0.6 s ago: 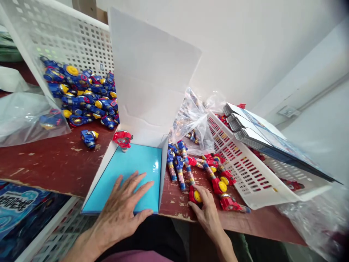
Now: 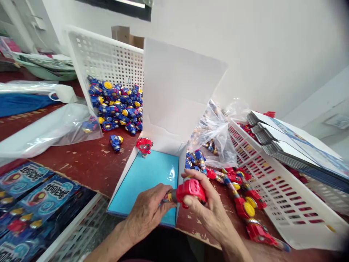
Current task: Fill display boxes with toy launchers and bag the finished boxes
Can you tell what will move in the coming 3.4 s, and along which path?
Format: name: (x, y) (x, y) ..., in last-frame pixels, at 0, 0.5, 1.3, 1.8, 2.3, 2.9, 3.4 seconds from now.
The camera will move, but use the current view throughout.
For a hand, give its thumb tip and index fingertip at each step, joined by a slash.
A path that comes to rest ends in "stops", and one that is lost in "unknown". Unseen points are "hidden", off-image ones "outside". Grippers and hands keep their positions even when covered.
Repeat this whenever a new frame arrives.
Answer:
red toy launcher: (190, 191) (166, 151) (158, 148) (162, 149) stops
red toy launcher: (260, 234) (260, 234) (260, 234) (256, 229) (221, 198) (185, 148) (175, 153)
left hand: (175, 201)/(175, 194) (148, 179)/(148, 162) (152, 183)/(150, 164) (153, 186)/(156, 179) (188, 213)/(189, 192) (164, 198)/(163, 175) (164, 198)/(164, 178)
right hand: (185, 198)/(187, 172) (157, 155)/(156, 144) (153, 151)/(152, 139) (245, 227)/(257, 212) (230, 197)/(220, 175) (182, 154)/(187, 139) (173, 158)/(174, 145)

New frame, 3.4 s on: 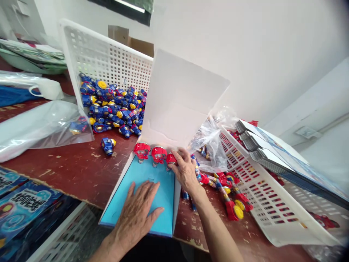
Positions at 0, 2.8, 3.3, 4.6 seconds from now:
red toy launcher: (204, 179) (141, 159) (139, 160) (155, 165)
red toy launcher: (234, 211) (238, 218) (242, 217) (160, 193)
left hand: (160, 205)/(160, 184) (155, 165)/(152, 167) (154, 165)/(149, 154) (153, 175)/(150, 156)
right hand: (170, 163)/(171, 150) (229, 218)/(238, 209) (242, 212)/(240, 208) (149, 204)/(158, 177)

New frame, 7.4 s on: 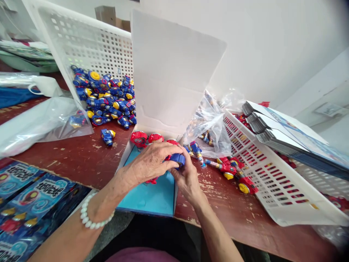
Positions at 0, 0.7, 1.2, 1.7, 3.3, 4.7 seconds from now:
blue toy launcher: (195, 148) (195, 148) (196, 150) (165, 146) (125, 150) hidden
blue toy launcher: (184, 161) (184, 161) (184, 161) (184, 161) (200, 184) (174, 174)
left hand: (176, 162)/(186, 154) (171, 161)/(179, 155) (172, 160)/(176, 152) (177, 146)/(167, 128) (128, 152)/(134, 147) (149, 167)/(158, 155)
right hand: (170, 165)/(179, 143) (168, 167)/(172, 146) (198, 154)/(200, 153) (200, 167)/(199, 153) (205, 177)/(202, 166) (161, 185)/(168, 161)

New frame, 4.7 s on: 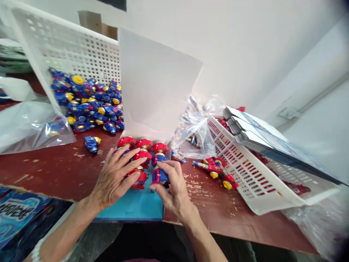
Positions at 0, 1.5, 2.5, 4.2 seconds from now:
blue toy launcher: (176, 156) (161, 169) (83, 181) (110, 178)
right hand: (149, 189)/(155, 165) (176, 186)/(177, 170) (167, 200)/(165, 192) (202, 178)/(199, 172)

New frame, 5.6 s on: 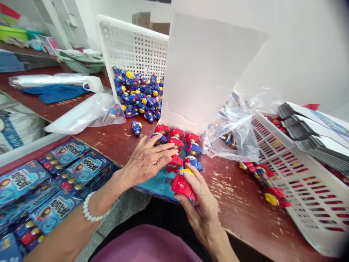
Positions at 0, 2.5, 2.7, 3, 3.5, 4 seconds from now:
red toy launcher: (184, 185) (166, 181) stops
blue toy launcher head: (136, 128) hidden (112, 159) (135, 169) (132, 193) (128, 196)
candy tube with yellow cap: hidden (231, 151) (227, 166) (170, 201) (161, 214) (151, 220)
right hand: (179, 192)/(185, 173) (227, 155)/(226, 149) (223, 173)/(222, 163) (177, 214)/(177, 190) (166, 223)/(158, 216) (150, 227)/(145, 226)

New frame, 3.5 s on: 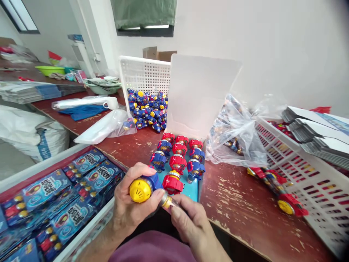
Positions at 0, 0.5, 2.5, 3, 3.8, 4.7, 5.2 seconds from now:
blue toy launcher head: (144, 188) (140, 192) (155, 175) (149, 179) (149, 179) hidden hidden
candy tube with yellow cap: (168, 203) (160, 210) hidden hidden hidden hidden hidden
blue toy launcher head: hidden hidden hidden (160, 125) (148, 134) (162, 177) (163, 181)
candy tube with yellow cap: hidden hidden hidden hidden (241, 146) (186, 202) (186, 206)
left hand: (159, 187)/(154, 175) (156, 192)/(153, 179) (157, 176)/(158, 155) (163, 126)/(161, 125) (150, 133)/(148, 130) (168, 169)/(163, 161) (170, 174)/(164, 166)
right hand: (172, 208)/(166, 207) (159, 212)/(155, 216) (159, 213)/(160, 204) (230, 165)/(227, 166) (237, 149)/(240, 146) (183, 212)/(183, 196) (183, 216)/(182, 199)

